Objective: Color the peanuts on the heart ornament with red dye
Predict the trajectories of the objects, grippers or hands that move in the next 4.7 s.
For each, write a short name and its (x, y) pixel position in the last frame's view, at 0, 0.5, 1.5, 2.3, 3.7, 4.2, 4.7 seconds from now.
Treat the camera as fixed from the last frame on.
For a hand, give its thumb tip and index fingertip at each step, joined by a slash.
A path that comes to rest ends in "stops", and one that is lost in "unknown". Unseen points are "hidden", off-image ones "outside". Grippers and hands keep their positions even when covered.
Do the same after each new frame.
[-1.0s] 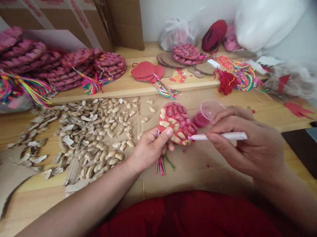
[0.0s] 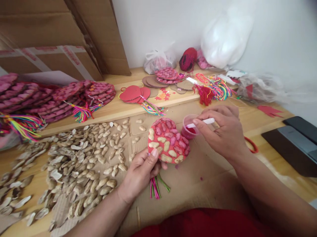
white pen with pink tip: (200, 123) (206, 120) (201, 144) (199, 143) (198, 147) (201, 149) (202, 148)
right hand: (195, 120)/(198, 120) (201, 117)/(204, 117) (195, 144)/(196, 143) (196, 145)/(194, 143) (193, 151)/(193, 148) (195, 153)/(195, 152) (197, 152)/(198, 151)

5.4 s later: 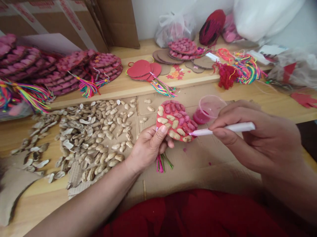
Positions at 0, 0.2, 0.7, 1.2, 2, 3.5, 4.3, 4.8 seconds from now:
white pen with pink tip: (222, 130) (225, 129) (228, 127) (221, 131) (226, 124) (232, 123) stops
left hand: (170, 124)/(171, 142) (169, 124)/(171, 142) (169, 125)/(171, 140) (168, 123)/(170, 138) (165, 121)/(168, 133) stops
right hand: (214, 134)/(215, 132) (217, 133)/(217, 131) (218, 132)/(218, 129) (216, 135)/(214, 132) (219, 129)/(218, 122) (223, 130)/(222, 121) (224, 128)/(223, 120) (222, 127)/(221, 120)

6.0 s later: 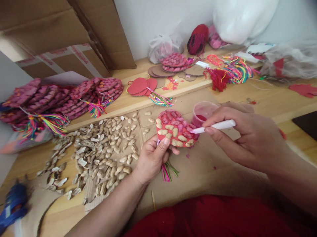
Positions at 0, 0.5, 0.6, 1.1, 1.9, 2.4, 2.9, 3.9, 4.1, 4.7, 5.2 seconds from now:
red heart ornament with peanuts and tassel: (177, 129) (177, 129) (177, 129) (179, 131) (184, 136) (187, 138) stops
white pen with pink tip: (213, 128) (212, 127) (216, 127) (225, 106) (213, 109) (210, 112) (209, 109) (210, 111) (210, 111) (216, 127) (208, 128)
left hand: (170, 136)/(173, 144) (170, 138)/(174, 147) (170, 137)/(174, 146) (167, 136)/(173, 148) (172, 142)/(178, 147) (179, 147)/(181, 144) (180, 147)/(180, 139) (188, 154)/(186, 140) (189, 154)/(187, 139) (189, 156)/(187, 150) (188, 156)/(188, 151)
right hand: (209, 129)/(208, 127) (208, 131)/(207, 128) (209, 131)/(209, 127) (222, 105)/(222, 104) (208, 108)/(209, 106) (206, 109)/(209, 108) (205, 108)/(206, 106) (205, 110)/(205, 108) (205, 110)/(205, 108) (213, 128)/(208, 123) (206, 133)/(202, 126)

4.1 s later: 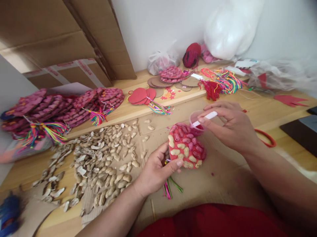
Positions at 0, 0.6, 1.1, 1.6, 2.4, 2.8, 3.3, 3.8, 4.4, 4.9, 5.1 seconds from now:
red heart ornament with peanuts and tassel: (186, 145) (185, 146) (185, 145) (185, 146) (182, 142) (181, 140) (181, 139) stops
white pen with pink tip: (205, 119) (209, 135) (203, 136) (204, 140) (203, 148) (205, 146) (206, 148) (205, 147) (203, 148) (203, 143) (204, 143)
left hand: (186, 161)/(185, 146) (187, 162)/(185, 157) (186, 163)/(186, 158) (186, 163)/(188, 156) (187, 165)/(187, 146) (188, 166)/(185, 146) (186, 164)/(184, 150) (186, 164)/(184, 155) (187, 165)/(184, 152) (184, 162)/(184, 153) (184, 161)/(183, 156)
right hand: (200, 119)/(200, 117) (206, 136)/(202, 132) (201, 140)/(197, 134) (201, 144)/(197, 139) (198, 154)/(191, 147) (200, 147)/(192, 144) (198, 150)/(192, 147) (198, 149)/(193, 147) (196, 151)/(190, 147) (199, 146)/(193, 143) (199, 145)/(192, 143)

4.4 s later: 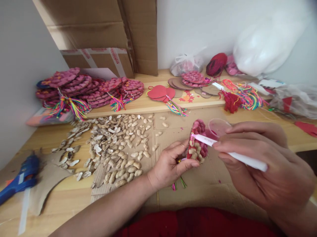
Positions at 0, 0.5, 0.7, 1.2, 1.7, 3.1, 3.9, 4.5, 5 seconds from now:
red heart ornament with peanuts and tassel: (198, 142) (196, 141) (196, 141) (196, 141) (196, 141) (194, 141) (192, 139) (195, 142) (195, 143)
white pen with pink tip: (230, 151) (229, 147) (229, 147) (228, 142) (230, 147) (226, 148) (263, 129) (224, 127) (227, 129)
left hand: (202, 165)/(198, 154) (200, 162)/(198, 155) (200, 161)/(197, 157) (200, 162)/(197, 158) (201, 162)/(199, 152) (197, 158)/(196, 156) (193, 153)/(194, 150) stops
right hand: (219, 154)/(217, 147) (221, 150)/(218, 145) (222, 149)/(218, 145) (221, 146)/(219, 139) (222, 148)/(219, 144) (219, 149)/(216, 145) (250, 127)/(251, 122) (220, 125)/(220, 125) (221, 125)/(227, 127)

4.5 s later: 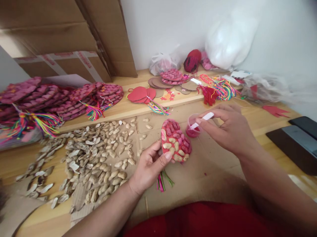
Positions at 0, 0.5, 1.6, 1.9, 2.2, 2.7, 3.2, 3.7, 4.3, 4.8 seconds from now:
red heart ornament with peanuts and tassel: (175, 141) (176, 141) (176, 142) (177, 141) (177, 143) (176, 143) (176, 144) (177, 143) (179, 142) (183, 146)
white pen with pink tip: (202, 120) (205, 122) (207, 118) (220, 126) (200, 141) (197, 140) (196, 143) (198, 139) (199, 135) (201, 133)
left hand: (172, 153)/(177, 148) (173, 154)/(177, 146) (175, 154)/(180, 144) (176, 154)/(180, 148) (177, 156)/(181, 146) (176, 154)/(180, 147) (177, 154)/(180, 149) (179, 157)/(183, 147) (174, 154)/(180, 153) (168, 150)/(179, 155)
right hand: (198, 120)/(198, 120) (199, 119)/(206, 120) (203, 116)/(206, 115) (209, 129)/(204, 127) (195, 144)/(190, 139) (193, 143)/(189, 140) (192, 145)/(187, 143) (193, 142)/(189, 138) (196, 139)/(193, 133) (196, 138)/(192, 133)

